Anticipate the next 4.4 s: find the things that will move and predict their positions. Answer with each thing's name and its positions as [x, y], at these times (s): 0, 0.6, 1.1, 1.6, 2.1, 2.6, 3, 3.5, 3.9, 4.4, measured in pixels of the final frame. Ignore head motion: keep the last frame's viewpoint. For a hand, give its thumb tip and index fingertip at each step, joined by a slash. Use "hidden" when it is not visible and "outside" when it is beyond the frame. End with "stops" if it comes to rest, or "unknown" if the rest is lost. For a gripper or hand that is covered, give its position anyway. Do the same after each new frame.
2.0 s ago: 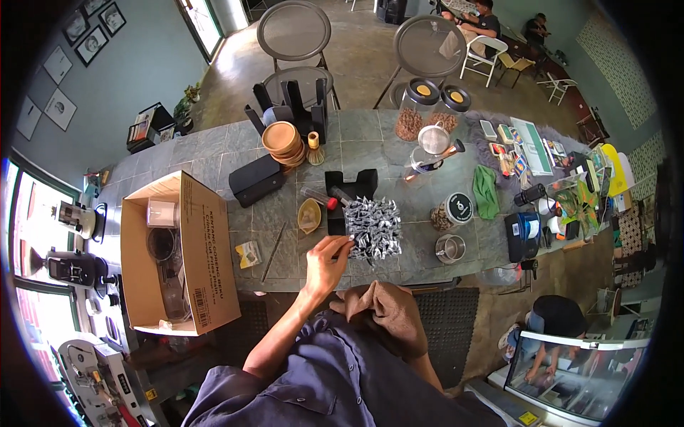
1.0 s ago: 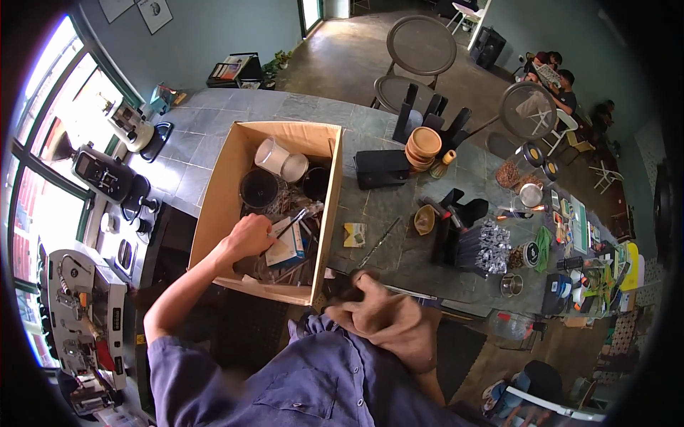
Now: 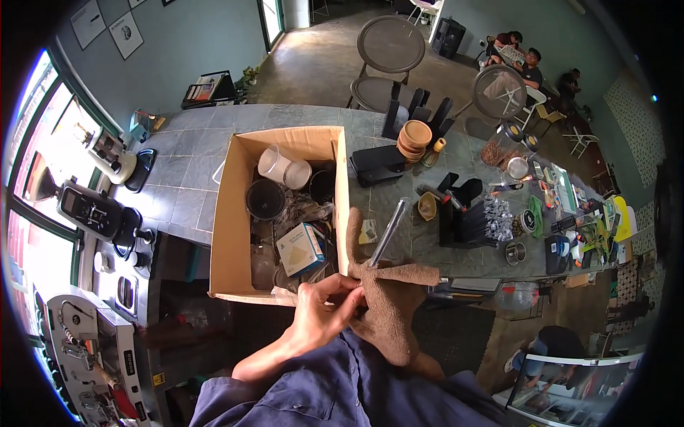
brown towel: [389, 304] [408, 274] [401, 288] [409, 295] [458, 295] [493, 284] [486, 296] stops
wrapped black straw: [385, 239] [379, 271] [387, 246] [370, 249] [393, 233] [467, 235] [493, 249] [492, 224] [493, 241] [490, 241]
left hand: [359, 291]/[357, 288] [358, 304]/[355, 302] [370, 291]/[364, 289] [381, 256]/[375, 252] [393, 200]/[391, 204] [472, 211]/[465, 216] [487, 236]/[486, 234] [490, 226]/[494, 220] [489, 242]/[496, 235] [485, 243]/[494, 235]
right hand: [345, 301]/[355, 271] [372, 250]/[384, 239] [360, 276]/[374, 253] [395, 274]/[404, 257] [442, 261]/[451, 260] [491, 262]/[495, 270] [481, 281]/[483, 284] [482, 284]/[484, 287] [485, 284]/[489, 286] [478, 285]/[486, 290]

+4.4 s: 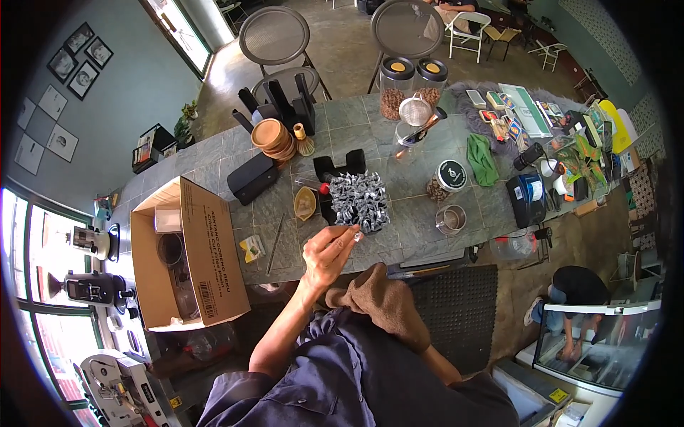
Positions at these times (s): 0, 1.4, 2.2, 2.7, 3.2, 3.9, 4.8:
brown towel: [385, 303] [384, 300] [389, 310] [381, 311] [378, 312] [376, 308] [342, 308]
left hand: [354, 237]/[355, 228] [363, 233]/[350, 201] [357, 229]/[329, 199] [354, 228]/[329, 200] [354, 228]/[333, 202] [362, 231]/[331, 204] [269, 310]/[251, 290]
right hand: [368, 287]/[376, 293] [365, 284]/[373, 283] [370, 294]/[373, 292] [368, 295]/[371, 292] [373, 311]/[376, 302] [349, 299]/[354, 286] [310, 307]/[312, 286]

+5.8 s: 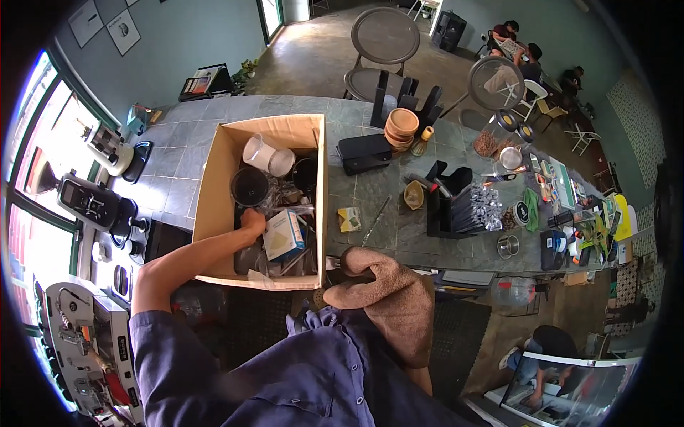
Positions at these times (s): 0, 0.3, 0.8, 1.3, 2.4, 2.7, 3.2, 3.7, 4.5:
brown towel: [393, 297] [379, 299] [375, 305] [384, 303] [382, 306] [377, 300] [363, 286] [374, 283] [381, 282]
wrapped black straw: hidden hidden hidden hidden [279, 220] [278, 227] [355, 245] [354, 245] [380, 234]
small white and blue box: [283, 235] [283, 235] [278, 244] [268, 251] stops
left hand: [260, 213]/[255, 214] [265, 208]/[261, 207] [266, 217]/[263, 212] [282, 247]/[272, 246] [260, 249]/[248, 253] [245, 251]/[238, 248] [321, 279]/[316, 275] [339, 277]/[340, 296] [338, 279]/[345, 281]
right hand: [349, 290]/[357, 275] [337, 289]/[344, 273] [339, 286]/[346, 272] [346, 283]/[352, 270] [350, 276]/[354, 266] [345, 270]/[349, 260] [350, 261]/[352, 251] [339, 257]/[337, 238] [347, 243]/[339, 238]

